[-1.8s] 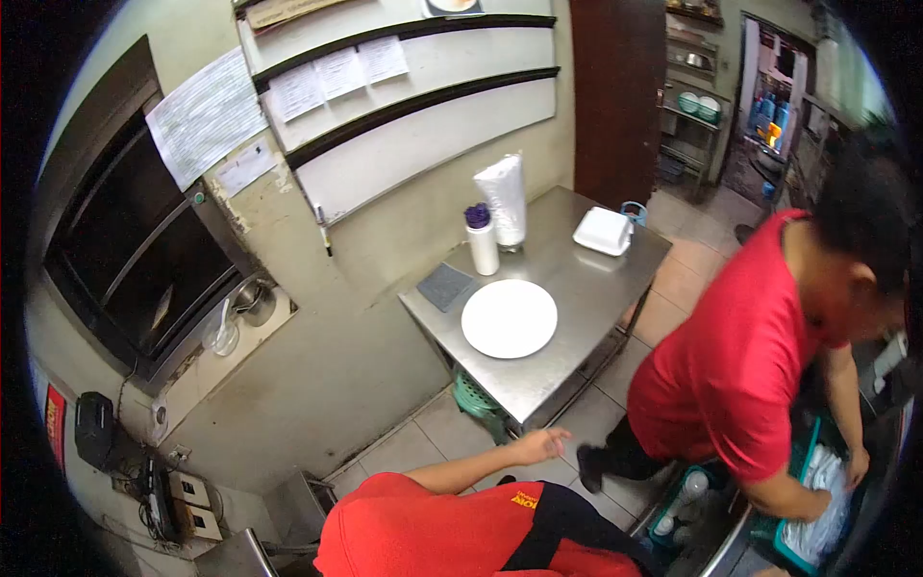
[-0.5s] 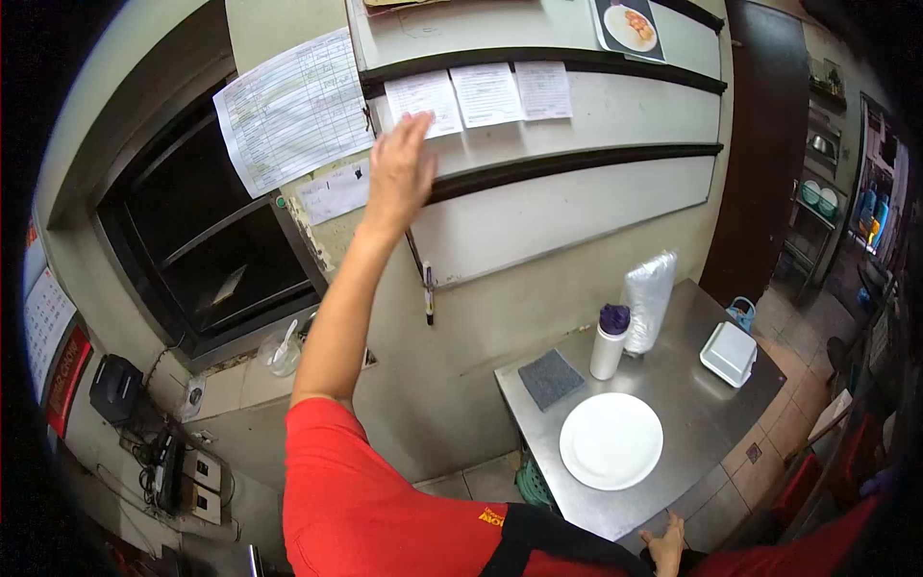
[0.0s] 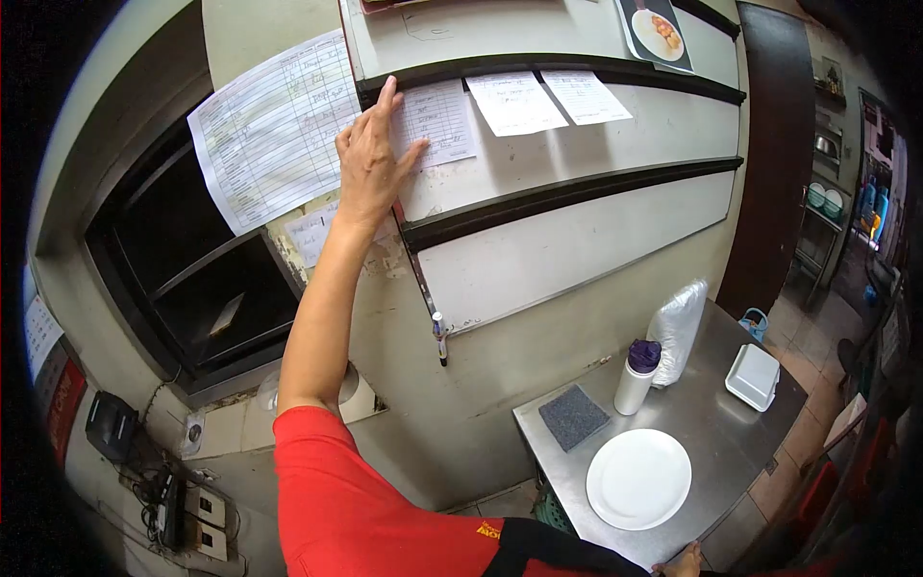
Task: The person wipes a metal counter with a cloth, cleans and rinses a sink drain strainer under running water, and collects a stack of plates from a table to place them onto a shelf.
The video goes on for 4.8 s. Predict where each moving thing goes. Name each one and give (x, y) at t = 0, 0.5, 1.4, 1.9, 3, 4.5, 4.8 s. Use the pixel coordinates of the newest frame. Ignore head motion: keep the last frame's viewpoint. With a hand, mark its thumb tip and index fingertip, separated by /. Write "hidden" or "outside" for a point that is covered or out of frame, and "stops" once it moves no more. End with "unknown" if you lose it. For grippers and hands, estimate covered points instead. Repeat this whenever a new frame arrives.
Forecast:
gray cleaning cloth: (571, 417) (571, 417) (571, 417) (571, 417) (571, 417) (752, 477) (767, 469)
left hand: (424, 144)/(394, 82) (488, 124)/(493, 88) (573, 122)/(583, 85) (594, 492)/(647, 475) (635, 397)/(614, 374) (762, 478)/(756, 466) (769, 464)/(756, 464)
right hand: (653, 566)/(694, 541) (657, 563)/(696, 542) (650, 569)/(698, 541) (654, 569)/(698, 543) outside (791, 545)/(788, 545) (783, 548)/(781, 546)

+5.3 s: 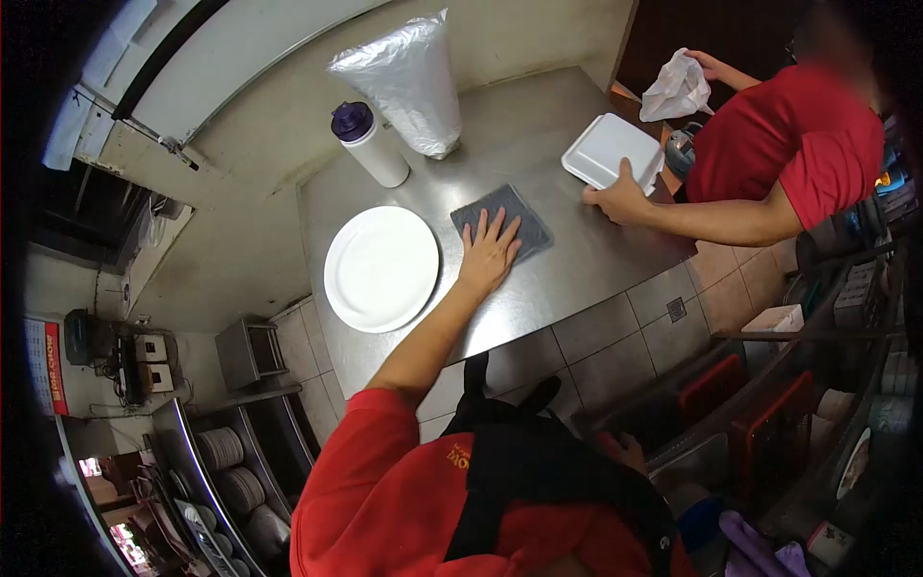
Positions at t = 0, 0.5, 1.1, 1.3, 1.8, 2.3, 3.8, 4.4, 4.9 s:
gray cleaning cloth: (505, 228) (498, 281) (317, 177) (346, 182) (348, 191) (348, 191) hidden hidden hidden
left hand: (521, 250)/(516, 222) (490, 305)/(492, 290) (323, 185)/(318, 183) (350, 197)/(346, 180) (320, 155)/(292, 147) (760, 88)/(751, 50) (800, 110)/(796, 100) (774, 72)/(769, 59) (747, 62)/(737, 58)
right hand: (606, 441)/(615, 434) (606, 452)/(603, 433) (568, 401)/(575, 399) (568, 422)/(576, 419) (596, 425)/(606, 425) (737, 365)/(736, 362) (831, 157)/(829, 155) (828, 95)/(827, 94) (795, 55)/(795, 55)

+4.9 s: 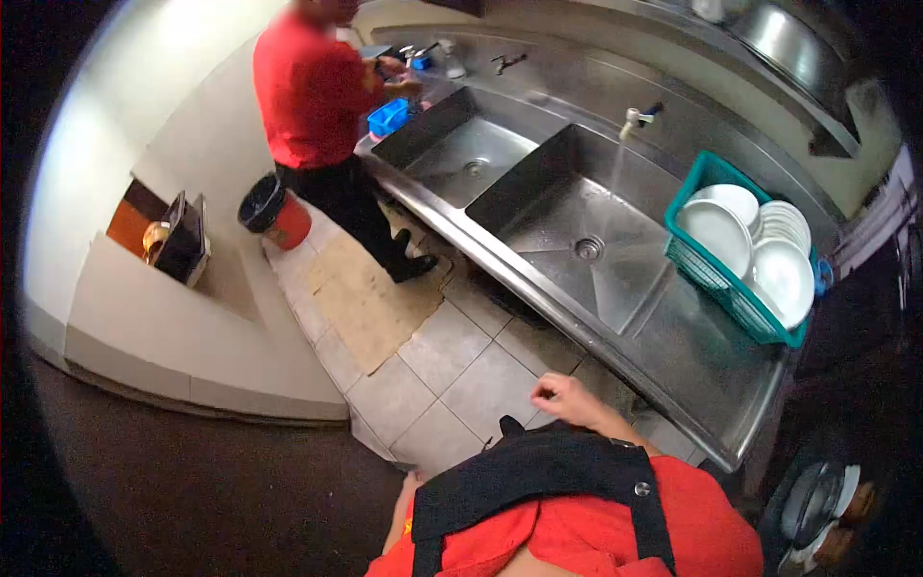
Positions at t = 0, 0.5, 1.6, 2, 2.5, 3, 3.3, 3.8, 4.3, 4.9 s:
round metal drain strainer: (587, 248) (587, 248) (587, 248) (587, 248) (587, 248) (587, 248) (587, 248) (582, 258) (595, 202) (584, 187)
left hand: (420, 467)/(408, 455) (471, 521)/(457, 517) (448, 413)/(433, 400) (469, 246)/(460, 229) (536, 207)/(546, 193) (566, 247)/(573, 246) (555, 234)/(561, 231) (584, 256)/(584, 261) (583, 203)/(596, 194) (586, 186)/(591, 179)
right hand: (539, 392)/(542, 387) (527, 402)/(530, 388) (572, 311)/(567, 307) (644, 126)/(660, 113) (622, 124)/(628, 120) (590, 244)/(587, 249) (584, 248)/(584, 251) (583, 260)/(587, 260) (597, 210)/(605, 196) (591, 191)/(595, 190)

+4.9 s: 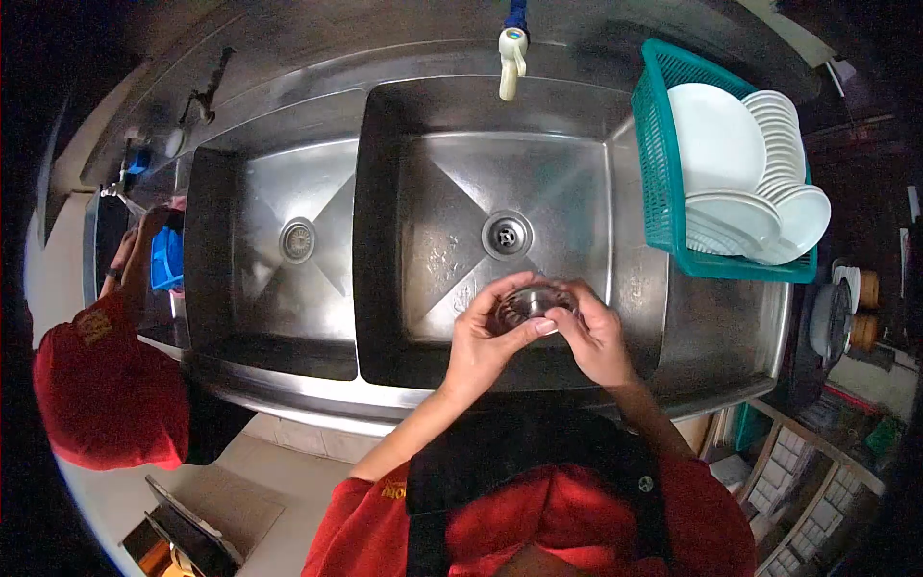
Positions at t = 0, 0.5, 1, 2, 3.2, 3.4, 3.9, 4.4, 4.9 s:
round metal drain strainer: (532, 309) (534, 326) (515, 308) (530, 269) (503, 235) stops
left hand: (544, 324)/(530, 277) (549, 342)/(541, 300) (531, 313)/(520, 287) (516, 285)/(498, 238) (462, 269)/(464, 238) (495, 265)/(500, 244) (517, 267)/(507, 238) (506, 262)/(507, 246) (512, 260)/(509, 243)
right hand: (551, 313)/(547, 287) (557, 338)/(551, 301) (549, 341)/(554, 307) (543, 272)/(535, 261) (506, 233)/(510, 233) (505, 230)/(510, 234) (502, 220)/(506, 227) (505, 223)/(509, 228) (523, 243)/(517, 236)

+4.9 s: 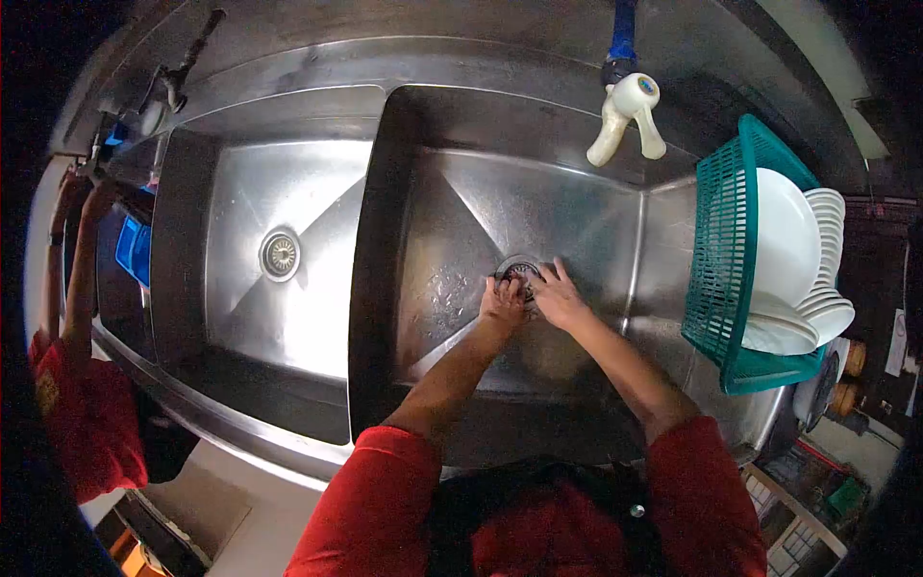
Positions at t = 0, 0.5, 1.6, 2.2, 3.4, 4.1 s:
white plastic faucet handle: (645, 118) (645, 118) (652, 92) (650, 89) (666, 98) (682, 82)
left hand: (524, 312)/(522, 290) (520, 312)/(520, 288) (341, 467)/(337, 442) (360, 485)/(351, 463) (372, 477)/(358, 451) (719, 130)/(739, 89)
right hand: (540, 296)/(533, 286) (533, 300)/(529, 282) (681, 95)/(652, 82) (679, 77)/(666, 67) (729, 466)/(725, 466) (735, 458)/(727, 470)

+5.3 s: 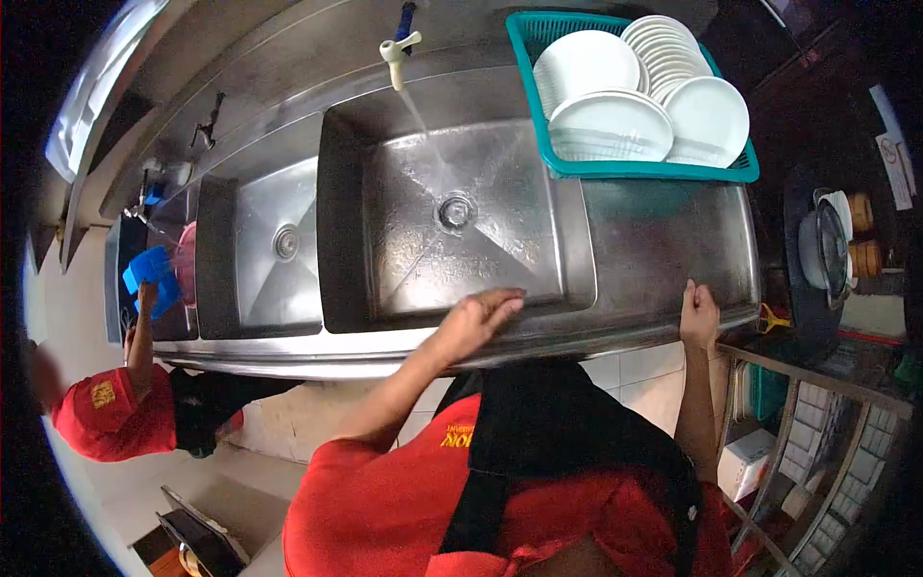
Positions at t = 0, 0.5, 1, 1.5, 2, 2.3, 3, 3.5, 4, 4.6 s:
left hand: (517, 305)/(518, 297) (526, 324)/(525, 317) (526, 325)/(523, 321) (526, 327)/(524, 322) (527, 327)/(523, 320) (520, 327)/(521, 319) (522, 319)/(513, 302) (536, 318)/(523, 307) (530, 337)/(519, 319) (549, 466)/(531, 457)
right hand: (692, 282)/(696, 304) (690, 284)/(694, 304) (691, 284)/(695, 305) (691, 284)/(695, 305) (692, 285)/(696, 305) (693, 287)/(695, 306) (682, 297)/(690, 310) (681, 313)/(690, 317) (662, 305)/(673, 309) (636, 364)/(626, 346)

